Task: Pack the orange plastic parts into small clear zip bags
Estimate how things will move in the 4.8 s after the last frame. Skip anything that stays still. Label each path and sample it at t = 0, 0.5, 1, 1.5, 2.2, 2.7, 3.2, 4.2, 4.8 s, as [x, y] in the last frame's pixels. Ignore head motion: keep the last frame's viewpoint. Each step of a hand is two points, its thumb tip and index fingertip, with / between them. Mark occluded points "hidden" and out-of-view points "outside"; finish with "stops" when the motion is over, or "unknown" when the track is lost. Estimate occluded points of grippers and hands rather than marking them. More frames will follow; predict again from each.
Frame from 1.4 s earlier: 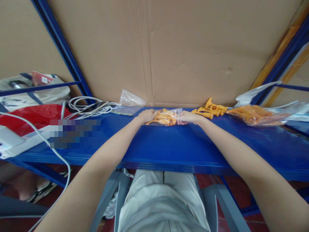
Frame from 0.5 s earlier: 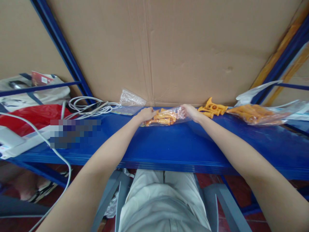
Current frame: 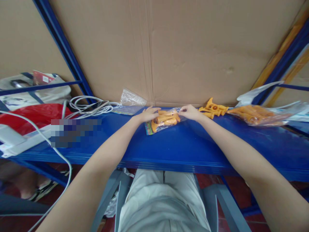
clear zip bag full of orange parts: [164, 121] [171, 125] [170, 128] [169, 131] [170, 131] [170, 132] [171, 131] [174, 130] [173, 129]
left hand: [158, 114]/[161, 109] [163, 112]/[163, 111] [157, 108]/[158, 113] [155, 111]/[156, 111] [157, 117]/[156, 114] [158, 115]/[157, 114] [159, 115]/[159, 114] [159, 115]/[157, 121] [160, 113]/[158, 115]

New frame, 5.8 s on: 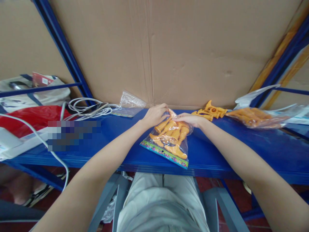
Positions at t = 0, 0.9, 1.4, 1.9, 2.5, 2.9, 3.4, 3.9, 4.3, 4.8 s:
clear zip bag full of orange parts: [169, 138] hidden hidden [249, 111] [250, 110] [253, 111] [258, 110] [261, 111] stops
left hand: [168, 114]/[168, 113] [157, 111]/[159, 109] [157, 112]/[159, 109] [157, 112]/[160, 109] [157, 113]/[160, 110] [157, 113]/[160, 111] [158, 114]/[161, 112] [158, 116]/[161, 113] [158, 117]/[161, 114] [159, 118]/[162, 116]

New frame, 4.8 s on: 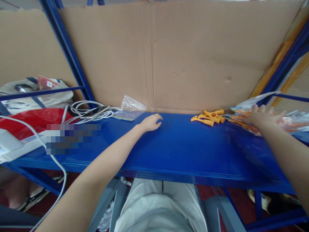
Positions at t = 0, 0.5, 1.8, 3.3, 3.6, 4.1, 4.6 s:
clear zip bag with colorful header: [130, 108] [131, 108] [155, 114] [158, 119] [159, 120] [163, 119] [157, 120]
orange plastic leg-shaped part: [202, 121] [202, 121] [201, 120] [192, 120] [189, 121] [189, 110] [188, 120]
left hand: [160, 123]/[162, 120] [146, 119]/[144, 113] [150, 119]/[151, 122] [175, 124]/[172, 117] [177, 127]/[176, 120] [173, 128]/[176, 125] [177, 125]/[169, 125]
right hand: [239, 110]/[256, 105] [212, 109]/[215, 102] [201, 122]/[201, 120] [194, 123]/[196, 123] [192, 124]/[193, 122] [194, 115]/[193, 113] [194, 122]/[192, 120]

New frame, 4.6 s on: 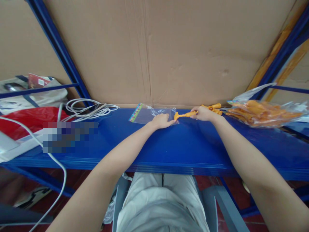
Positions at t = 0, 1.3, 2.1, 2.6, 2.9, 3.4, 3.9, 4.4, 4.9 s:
clear zip bag with colorful header: [154, 115] [159, 115] [168, 116] [174, 116] [175, 117] [174, 117] [168, 117] stops
orange plastic leg-shaped part: [186, 115] [179, 116] [171, 118] [168, 118] [166, 117] [163, 119] [160, 120] stops
left hand: [175, 121]/[167, 121] [175, 116]/[174, 117] [150, 116]/[153, 119] [156, 117]/[158, 118] [154, 115]/[159, 117] [161, 115]/[159, 119] [154, 113]/[152, 116] [157, 114]/[158, 113] [157, 114]/[158, 116]
right hand: [192, 117]/[190, 115] [177, 120]/[175, 119] [175, 118]/[178, 119] [175, 122]/[174, 119] [173, 122]/[172, 119] [174, 123]/[171, 117] [189, 113]/[186, 113] [207, 111]/[210, 105] [210, 111]/[213, 107]

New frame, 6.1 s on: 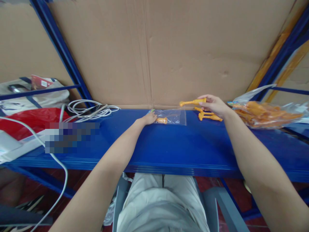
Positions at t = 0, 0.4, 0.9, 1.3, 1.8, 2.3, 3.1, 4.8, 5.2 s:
clear zip bag with colorful header: [168, 117] [167, 117] [167, 117] [167, 117] [171, 120] [177, 121] [178, 122] [166, 117] [166, 117]
orange plastic leg-shaped part: [193, 102] [192, 113] [185, 113] [176, 115] [176, 117] [176, 116] [176, 116] [160, 114] [160, 114]
orange plastic leg-shaped part: [211, 117] [211, 117] [211, 117] [211, 117] [211, 117] [211, 117] [211, 117] [208, 117] [198, 119]
left hand: [156, 116]/[157, 117] [156, 116]/[157, 117] [156, 116]/[157, 117] [156, 115]/[157, 116] [162, 117]/[162, 115] [169, 118]/[170, 114] [168, 120]/[170, 114] [157, 116]/[159, 113] [157, 116]/[159, 113]
right hand: [197, 103]/[197, 99] [196, 112]/[195, 108] [186, 114]/[187, 110] [179, 115]/[181, 111] [179, 120]/[178, 117] [180, 119]/[178, 117] [178, 118]/[177, 116] [201, 115]/[201, 116] [195, 116]/[191, 117]

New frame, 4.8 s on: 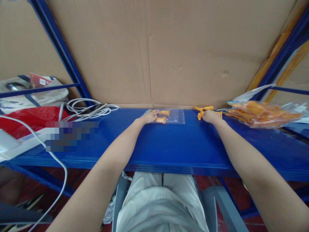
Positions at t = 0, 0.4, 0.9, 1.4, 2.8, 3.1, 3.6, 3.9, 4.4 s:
clear zip bag with colorful header: [166, 117] [166, 117] [165, 117] [165, 116] [159, 115] [161, 116] [162, 118] stops
orange plastic leg-shaped part: [208, 116] [198, 118] [199, 117] [196, 118] [185, 117] [189, 117] [182, 118] [183, 118] [185, 119]
right hand: [201, 115]/[201, 116] [195, 115]/[191, 116] [187, 114]/[190, 118] [186, 113]/[190, 118] [191, 121]/[188, 121] [197, 119]/[193, 119] [190, 118]/[185, 119] [192, 118]/[187, 118] [194, 120]/[190, 121]

